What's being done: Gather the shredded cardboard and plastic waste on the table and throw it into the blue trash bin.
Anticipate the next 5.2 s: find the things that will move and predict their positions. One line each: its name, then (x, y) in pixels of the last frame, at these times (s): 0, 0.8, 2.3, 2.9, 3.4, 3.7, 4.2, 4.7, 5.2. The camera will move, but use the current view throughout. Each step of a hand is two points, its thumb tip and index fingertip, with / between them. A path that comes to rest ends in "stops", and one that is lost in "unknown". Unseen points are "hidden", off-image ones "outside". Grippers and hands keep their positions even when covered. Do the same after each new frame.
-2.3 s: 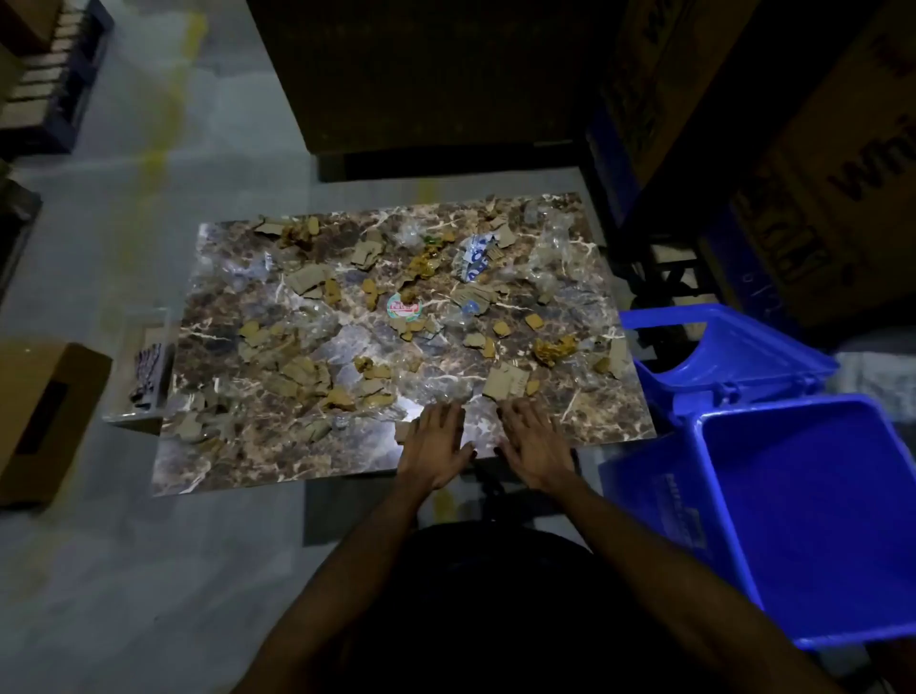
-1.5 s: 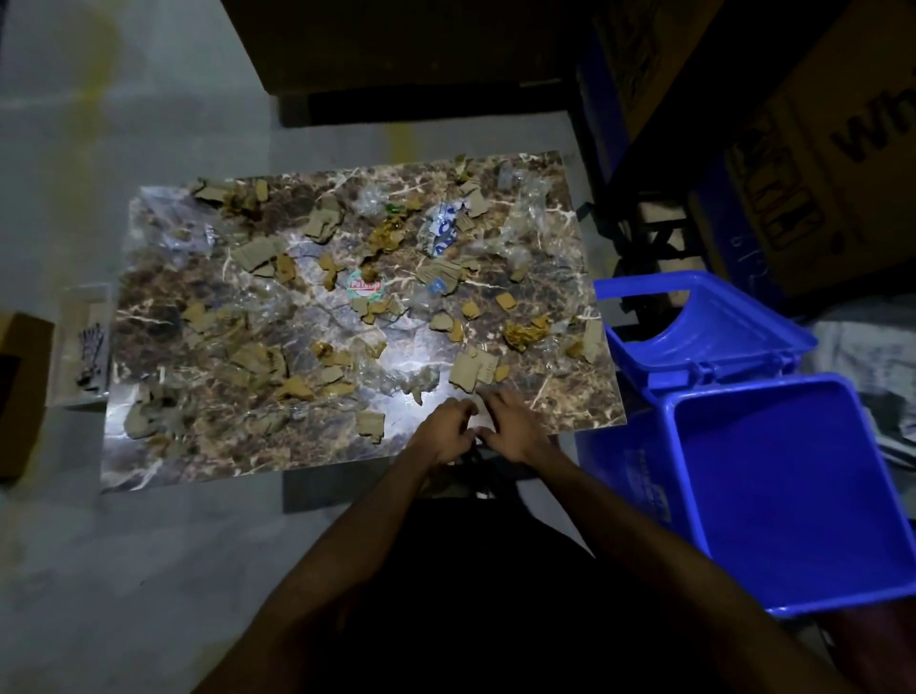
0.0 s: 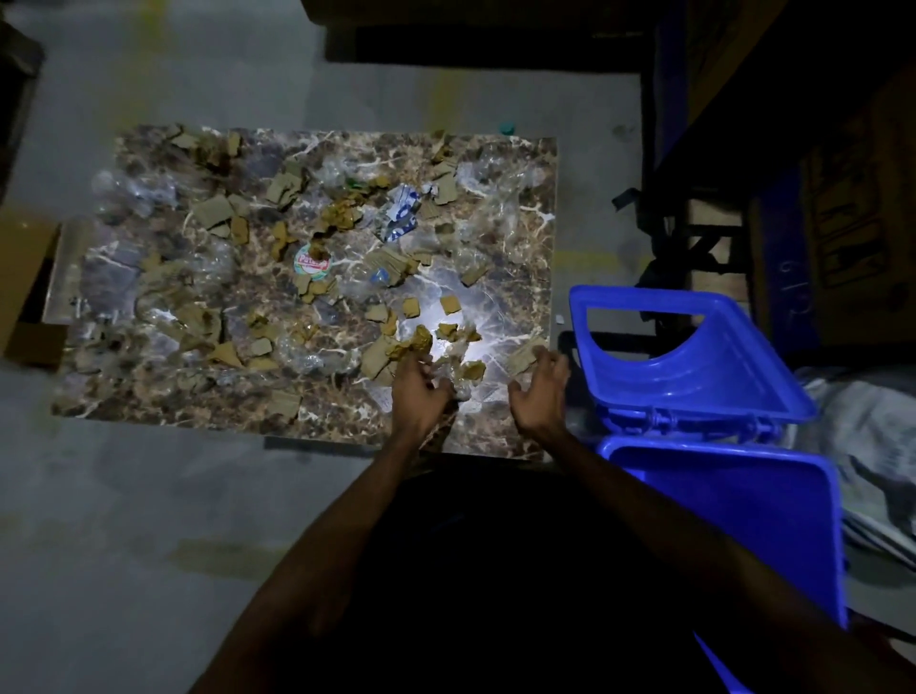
left hand: (448, 381)/(435, 368) (397, 350)/(392, 329) (445, 326)/(441, 262) (439, 332)/(442, 267) (436, 324)/(445, 269) (433, 319)/(448, 270) (431, 308)/(448, 263) (435, 325)/(445, 285) (401, 305)/(403, 290)
right hand: (513, 385)/(531, 353) (424, 377)/(453, 341) (510, 265)/(525, 253) (516, 243)/(524, 233) (503, 237)/(506, 231) (496, 215)/(518, 187) (481, 199)/(491, 186) (481, 235)/(491, 225) (473, 303)/(487, 286)

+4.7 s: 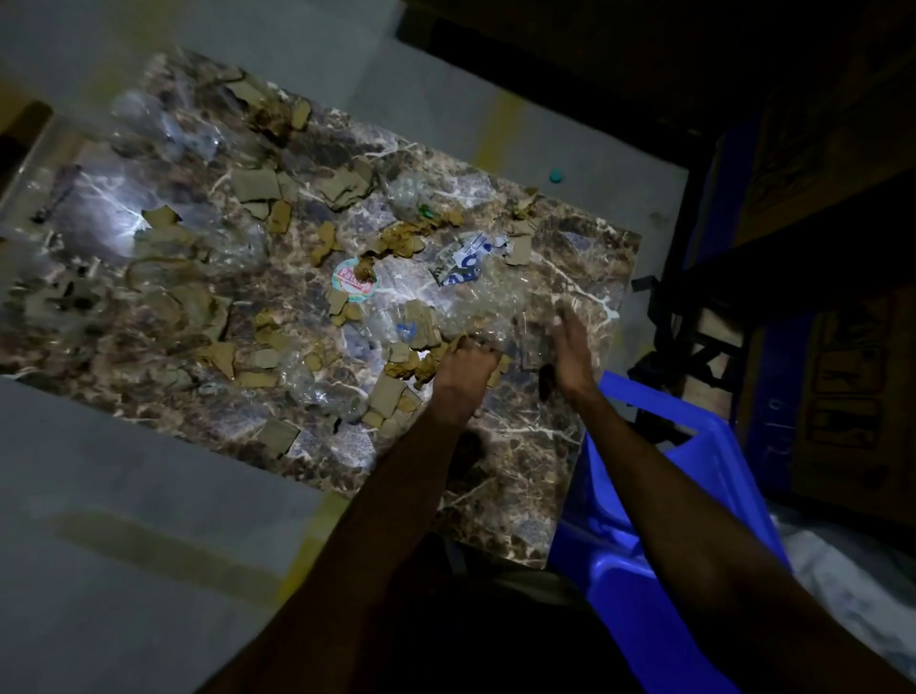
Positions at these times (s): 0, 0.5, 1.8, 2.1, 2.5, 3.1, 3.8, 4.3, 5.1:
shredded cardboard and plastic scraps: (379, 293) (365, 300) (350, 290) (350, 290) (346, 293) (343, 290) (339, 294) (324, 285) (324, 285)
left hand: (470, 391)/(492, 352) (453, 373)/(457, 355) (324, 541)/(306, 487) (296, 525)/(277, 478) (271, 502)/(257, 458) (233, 505)/(228, 446) (185, 478)/(151, 431) (89, 453)/(87, 394) (49, 430)/(61, 392)
right hand: (553, 319)/(560, 307) (521, 386)/(536, 367) (388, 504)/(378, 458) (332, 525)/(317, 492) (310, 466)/(320, 445) (267, 465)/(267, 435) (185, 462)/(179, 425) (167, 408)/(185, 363) (98, 384)/(144, 358)

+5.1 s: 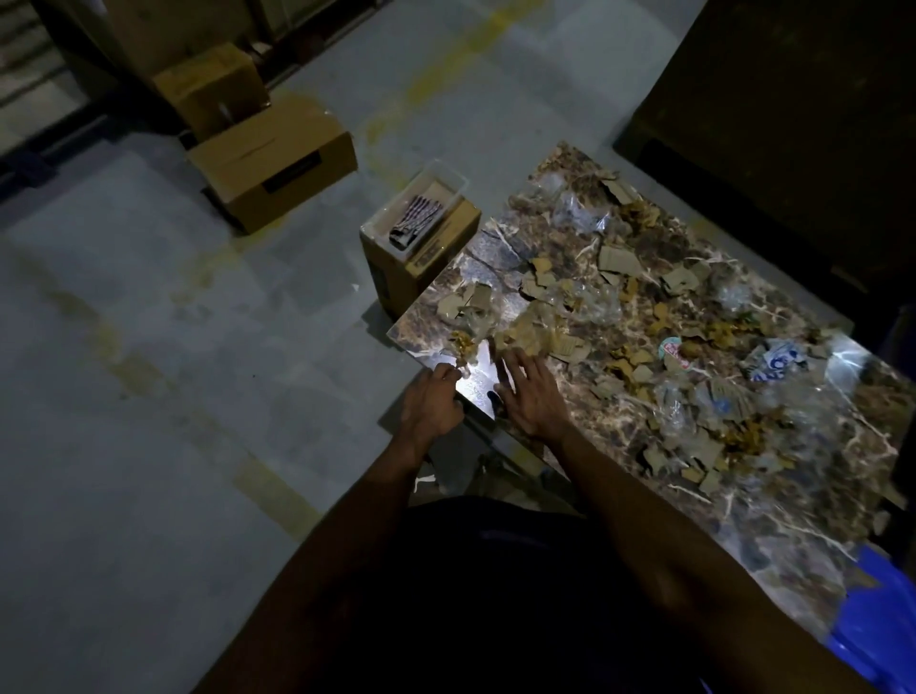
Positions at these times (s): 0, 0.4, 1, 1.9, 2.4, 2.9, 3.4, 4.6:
shredded cardboard and plastic scraps: (644, 351) (647, 344) (651, 351) (641, 335) (644, 333) (651, 342) (654, 346) (661, 343)
left hand: (455, 407)/(459, 378) (454, 386)/(443, 358) (450, 375)/(443, 359) (427, 325)/(430, 315) (425, 325)/(429, 310) (434, 312)/(445, 279) (469, 285)/(493, 249) (492, 246)/(520, 225)
right hand: (500, 382)/(506, 369) (521, 361)/(530, 351) (537, 353)/(545, 329) (464, 316)/(482, 308) (436, 317)/(449, 297) (463, 299)/(479, 287) (510, 260)/(522, 259) (546, 211)/(568, 190)

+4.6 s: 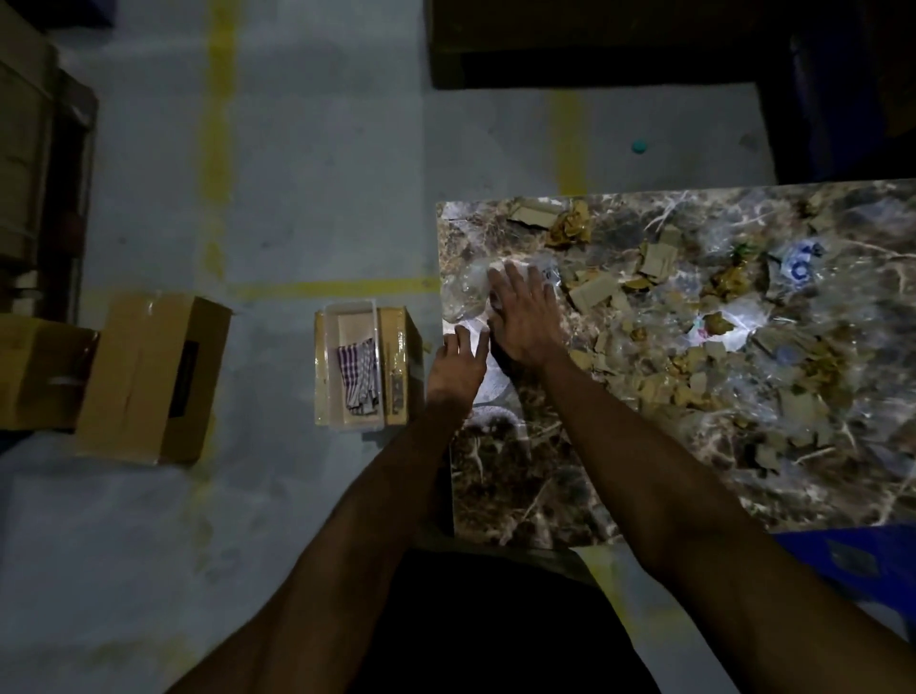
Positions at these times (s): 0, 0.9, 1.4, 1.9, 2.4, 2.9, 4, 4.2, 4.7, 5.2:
shredded cardboard and plastic scraps: (687, 336) (697, 340) (714, 333) (718, 331) (715, 335) (722, 333) (718, 345) (712, 345) (701, 348) (726, 350)
left hand: (471, 382)/(478, 337) (452, 384)/(479, 330) (510, 369)/(512, 285) (501, 352)/(519, 278) (506, 358)/(520, 279) (503, 344)/(516, 276) (523, 337)/(516, 278) (509, 347)/(514, 276) (513, 351)/(523, 303) (583, 322)/(579, 290)
right hand: (496, 313)/(498, 273) (490, 305)/(494, 281) (558, 308)/(570, 285) (584, 273)/(589, 258) (537, 238)/(543, 211) (563, 276)/(565, 281) (558, 288)/(564, 263) (542, 325)/(542, 290) (641, 281)/(652, 263) (717, 259)/(714, 236)

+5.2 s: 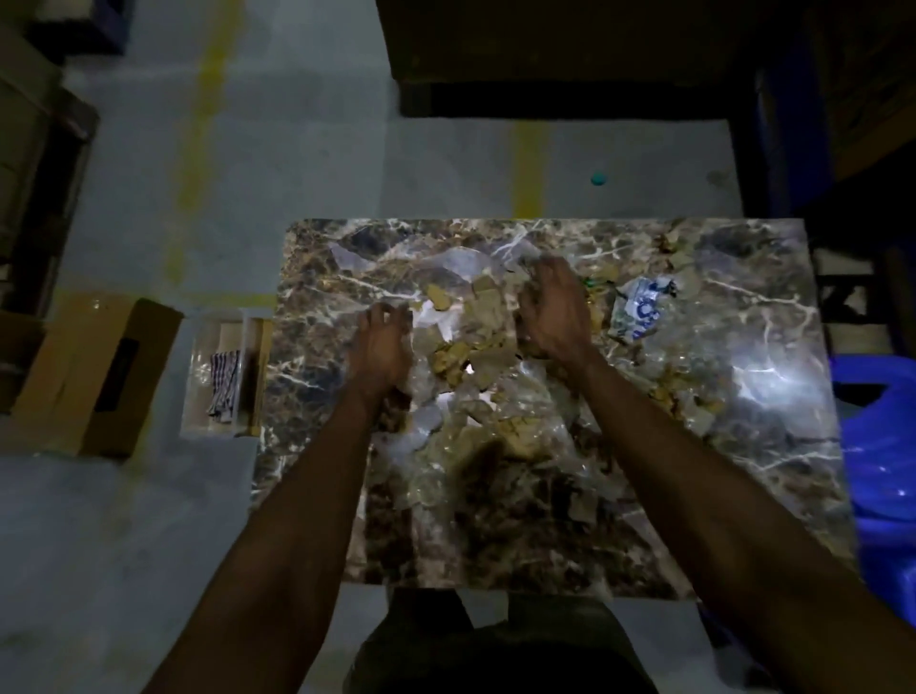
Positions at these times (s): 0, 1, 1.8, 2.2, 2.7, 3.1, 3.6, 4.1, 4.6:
shredded cardboard and plastic scraps: (544, 386) (569, 392) (572, 397) (587, 398) (588, 393) (590, 394) (585, 387) (585, 391) (578, 395)
blue and white printed wrapper: (641, 305) (641, 305) (593, 323) (599, 311) (574, 306) stops
left hand: (400, 344)/(404, 312) (504, 323)/(483, 302) (518, 323)/(513, 290) (627, 334)/(610, 317) (674, 338)/(672, 304) (642, 346)/(632, 333) (643, 301)/(637, 269) (658, 278)/(648, 255) (619, 299)/(615, 291)
right hand: (524, 289)/(535, 265) (523, 335)/(518, 321) (629, 326)/(640, 301) (620, 357)/(606, 348) (689, 337)/(678, 318) (715, 302)/(700, 296) (688, 300)/(673, 293) (686, 299)/(668, 292) (658, 270)/(647, 258)

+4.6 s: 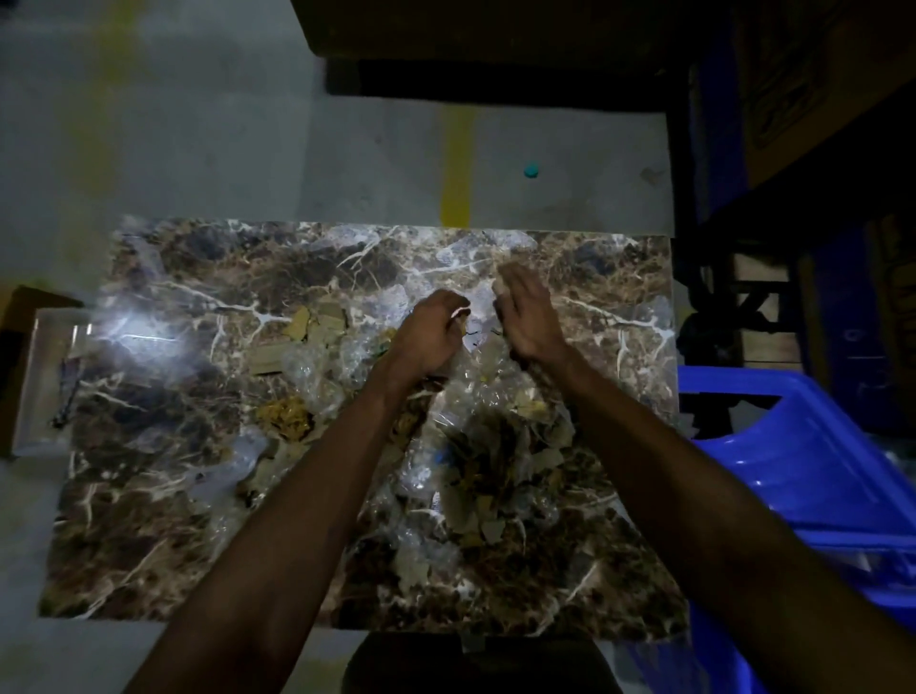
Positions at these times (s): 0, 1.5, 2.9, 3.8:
shredded cardboard and plastic scraps: (415, 422) (382, 465) (356, 487) (345, 482)
left hand: (457, 321)/(462, 309) (403, 545)/(353, 525) (294, 571)/(276, 547) (263, 581)/(243, 548)
right hand: (501, 289)/(503, 273) (516, 536)/(553, 480) (378, 668)/(370, 610) (295, 617)/(282, 577)

